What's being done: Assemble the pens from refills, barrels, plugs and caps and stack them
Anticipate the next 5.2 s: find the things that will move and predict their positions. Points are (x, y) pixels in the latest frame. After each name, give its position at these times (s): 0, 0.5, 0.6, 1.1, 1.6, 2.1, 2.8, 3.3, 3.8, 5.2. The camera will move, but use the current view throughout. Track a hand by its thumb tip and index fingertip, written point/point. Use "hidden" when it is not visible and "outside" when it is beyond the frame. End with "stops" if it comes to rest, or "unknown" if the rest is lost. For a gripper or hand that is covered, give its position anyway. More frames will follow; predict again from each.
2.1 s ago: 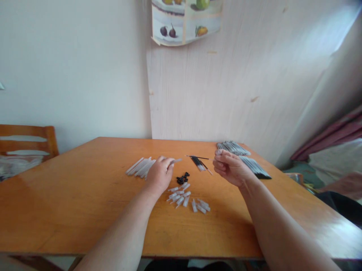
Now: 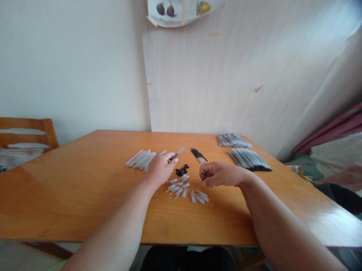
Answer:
translucent pen barrel: (175, 156) (174, 155) (175, 155) (174, 156) (175, 156) (175, 156) (176, 157) (178, 159) (181, 162) (183, 163)
small black pen plug: hidden hidden hidden hidden hidden (189, 170) (191, 170) (196, 157) (195, 156) (194, 160)
left hand: (176, 160)/(178, 158) (175, 159)/(177, 157) (175, 159)/(177, 157) (176, 160)/(177, 158) (176, 160)/(177, 158) (176, 160)/(177, 159) (177, 161)/(178, 159) (179, 163)/(181, 161) (182, 165)/(184, 164) (183, 166)/(185, 165)
right hand: (205, 186)/(205, 183) (196, 173)/(187, 170) (194, 174)/(185, 172) (193, 171)/(189, 172) (193, 172)/(188, 171) (192, 173)/(189, 173) (194, 172)/(192, 173) (197, 161)/(197, 160) (198, 160)/(198, 157) (196, 162)/(196, 161)

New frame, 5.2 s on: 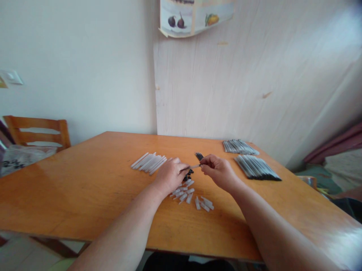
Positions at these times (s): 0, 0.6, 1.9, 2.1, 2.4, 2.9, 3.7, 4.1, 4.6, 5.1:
right hand: (202, 167)/(202, 166) (202, 167)/(203, 166) (202, 163)/(207, 173) (204, 160)/(206, 172) (203, 164)/(205, 169) (204, 161)/(205, 169) (204, 160)/(208, 169) stops

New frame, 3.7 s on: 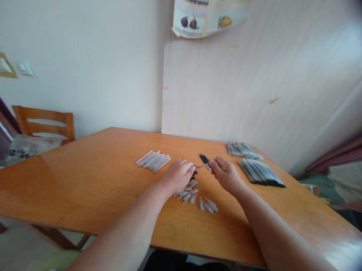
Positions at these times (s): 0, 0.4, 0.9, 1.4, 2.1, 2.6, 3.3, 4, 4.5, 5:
translucent pen barrel: (196, 168) (196, 168) (197, 169) (197, 169) (194, 164) (186, 155) (183, 155) (182, 156) (185, 158) (185, 159)
small black pen plug: (208, 166) (207, 166) (209, 164) (209, 163) (205, 158) (189, 142) (184, 139) (170, 143) (174, 146) (174, 148)
translucent pen cap: hidden hidden hidden hidden hidden (194, 183) (198, 181) (197, 171) (194, 168) (195, 168)
left hand: (196, 169)/(195, 172) (195, 173)/(195, 172) (196, 171)/(196, 175) (196, 171)/(196, 173) (194, 168)/(195, 170) (189, 159)/(187, 159) (188, 156)/(185, 156) (187, 155)/(182, 157) (191, 157)/(187, 159) (192, 159)/(188, 161)
right hand: (210, 161)/(213, 171) (209, 161)/(212, 171) (212, 160)/(213, 170) (211, 160)/(213, 169) (210, 160)/(209, 168) (200, 187)/(196, 184) (202, 182)/(203, 183) (198, 173)/(200, 175) stops

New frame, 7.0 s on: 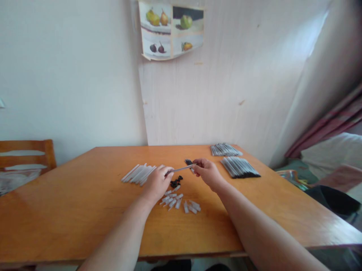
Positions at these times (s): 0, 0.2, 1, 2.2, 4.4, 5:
translucent pen barrel: (180, 169) (179, 164) (201, 154) (239, 146) hidden hidden
translucent pen cap: (192, 166) (189, 158) (202, 143) (236, 137) hidden hidden
left hand: (172, 173)/(175, 171) (173, 171)/(174, 169) (205, 160)/(201, 164) (179, 162)/(178, 160) (177, 160)/(175, 160) (175, 159)/(172, 159)
right hand: (193, 166)/(193, 165) (201, 161)/(200, 161) (200, 160)/(202, 165) (241, 150)/(241, 153) (252, 163)/(253, 166) (258, 157)/(254, 162)

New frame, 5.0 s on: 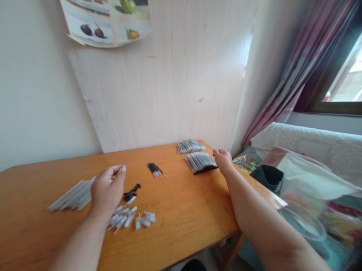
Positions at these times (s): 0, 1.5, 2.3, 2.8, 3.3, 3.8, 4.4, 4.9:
black ink refill: (160, 170) (160, 170) (163, 171) (166, 165) (166, 159) (171, 156) (169, 157) (168, 159)
left hand: (124, 169)/(124, 168) (118, 168)/(120, 168) (118, 168)/(119, 168) (120, 169)/(123, 169) (111, 170)/(114, 169) (85, 179)/(88, 178) (94, 197)/(97, 194) (101, 193)/(102, 192)
right hand: (215, 151)/(213, 156) (169, 173)/(169, 175) (170, 175)/(172, 175) (171, 172)/(172, 175) (170, 166)/(166, 163) (167, 166)/(167, 162) (168, 170)/(166, 165) (166, 169)/(165, 165)

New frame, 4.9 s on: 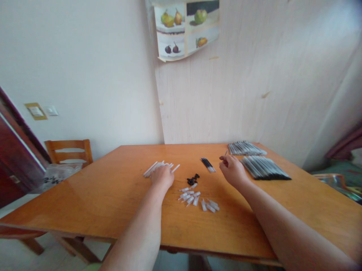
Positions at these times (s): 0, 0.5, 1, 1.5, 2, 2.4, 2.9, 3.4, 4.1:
black ink refill: (225, 155) (222, 155) (220, 155) (220, 156) (215, 161) (217, 161) (206, 167) (198, 170) (190, 170)
translucent pen barrel: (174, 170) (175, 160) (180, 160) (191, 170) (193, 172) (194, 174) (194, 173) (194, 172) (190, 169)
left hand: (170, 172)/(170, 171) (178, 166)/(181, 160) (184, 164)/(185, 162) (195, 174)/(198, 173) (197, 176)/(199, 177) (198, 179)/(200, 180) (198, 177)/(201, 178) (198, 176)/(201, 176) (193, 173)/(195, 175)
right hand: (223, 164)/(220, 160) (220, 163)/(218, 159) (225, 154)/(222, 153) (228, 151)/(225, 152) (222, 154)/(220, 155) (222, 154)/(226, 154) (217, 157)/(216, 159) (209, 164)/(206, 164) (206, 179)/(199, 175)

